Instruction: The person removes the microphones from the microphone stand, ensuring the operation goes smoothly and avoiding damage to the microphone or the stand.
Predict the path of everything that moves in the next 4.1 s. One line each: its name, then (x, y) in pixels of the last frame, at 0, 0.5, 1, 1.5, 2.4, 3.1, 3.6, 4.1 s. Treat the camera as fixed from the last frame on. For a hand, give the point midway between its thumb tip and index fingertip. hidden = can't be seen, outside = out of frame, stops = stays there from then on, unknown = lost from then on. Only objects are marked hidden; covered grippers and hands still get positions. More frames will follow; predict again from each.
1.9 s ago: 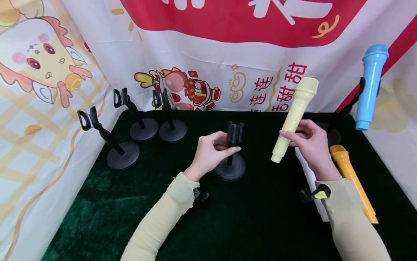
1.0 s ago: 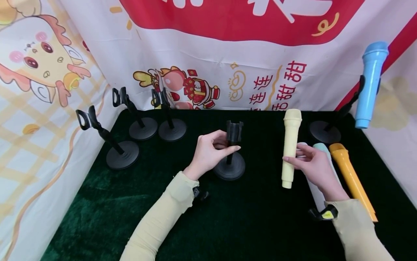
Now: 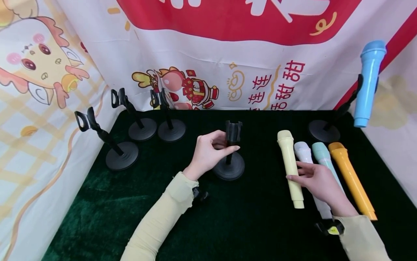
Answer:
cream yellow microphone: (291, 169) (295, 177) (298, 179) stops
black microphone stand: (231, 150) (231, 150) (230, 149) (230, 149) (229, 149) (188, 143) (154, 140) (146, 141)
left hand: (232, 142) (232, 141) (231, 141) (230, 142) (230, 141) (187, 132) (151, 127) (141, 128)
right hand: (288, 169) (291, 175) (294, 178) (296, 172) (284, 135) (297, 129) (320, 127) (337, 122)

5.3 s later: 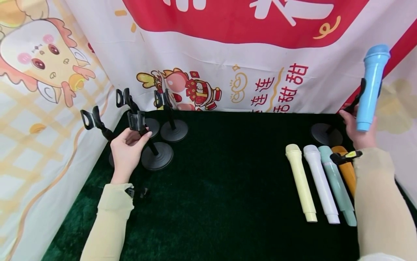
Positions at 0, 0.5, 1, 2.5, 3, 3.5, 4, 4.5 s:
black microphone stand: (344, 115) (344, 107) (335, 102) (297, 105) (281, 116) (265, 127) (241, 143) (234, 148)
blue microphone: (371, 88) (374, 80) (368, 71) (325, 71) (304, 81) (280, 95) (248, 117) (239, 126)
left hand: (144, 129) (144, 130) (139, 133) (161, 142) (178, 140) (195, 137) (213, 143) (217, 147)
right hand: (340, 111) (338, 100) (331, 93) (293, 100) (277, 111) (256, 120) (235, 139) (229, 145)

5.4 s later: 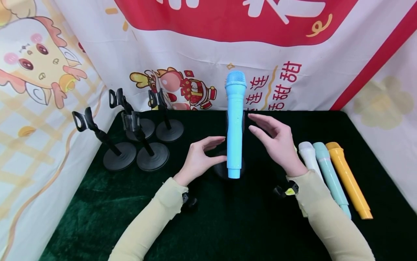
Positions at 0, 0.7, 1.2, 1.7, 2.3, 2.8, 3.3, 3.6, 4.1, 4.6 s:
blue microphone: (235, 125) (235, 125) (235, 124) (234, 124) (234, 120) (234, 114) (234, 110) (235, 108) (235, 101) (235, 95)
left hand: (222, 147) (229, 146) (229, 146) (228, 144) (229, 142) (228, 141) (228, 142) (228, 142) (230, 142) (232, 142)
right hand: (248, 121) (239, 114) (232, 116) (230, 115) (229, 111) (230, 105) (229, 101) (230, 99) (230, 92) (231, 86)

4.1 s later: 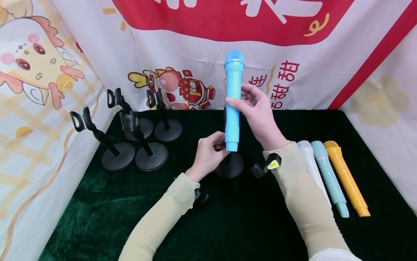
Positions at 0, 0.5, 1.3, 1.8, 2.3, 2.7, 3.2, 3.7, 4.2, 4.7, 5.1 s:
blue microphone: (233, 101) (234, 94) (234, 96) (234, 97) (234, 97) (233, 96) (234, 93) (234, 89) (235, 83) stops
right hand: (229, 92) (229, 86) (229, 96) (230, 109) (229, 109) (230, 108) (229, 105) (230, 102) (230, 96) (230, 100) (229, 105)

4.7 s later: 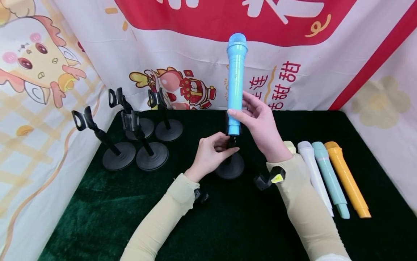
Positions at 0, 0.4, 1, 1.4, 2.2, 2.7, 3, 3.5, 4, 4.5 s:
blue microphone: (236, 84) (236, 84) (237, 84) (237, 78) (240, 70) (254, 60) (261, 60) (267, 67) (271, 78) (272, 88)
right hand: (231, 100) (231, 105) (233, 103) (234, 97) (234, 90) (243, 80) (249, 81) (252, 90) (257, 99) (259, 107)

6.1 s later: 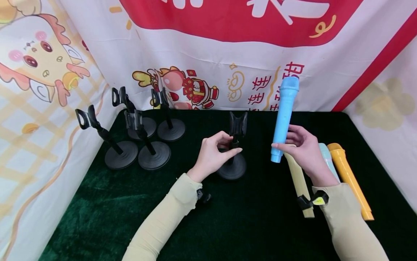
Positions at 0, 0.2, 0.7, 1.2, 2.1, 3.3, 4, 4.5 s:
blue microphone: (284, 119) (284, 122) (284, 134) (283, 146) (285, 172) (287, 178) stops
right hand: (275, 133) (277, 136) (279, 146) (279, 156) (284, 179) (289, 185) (291, 175) (283, 146)

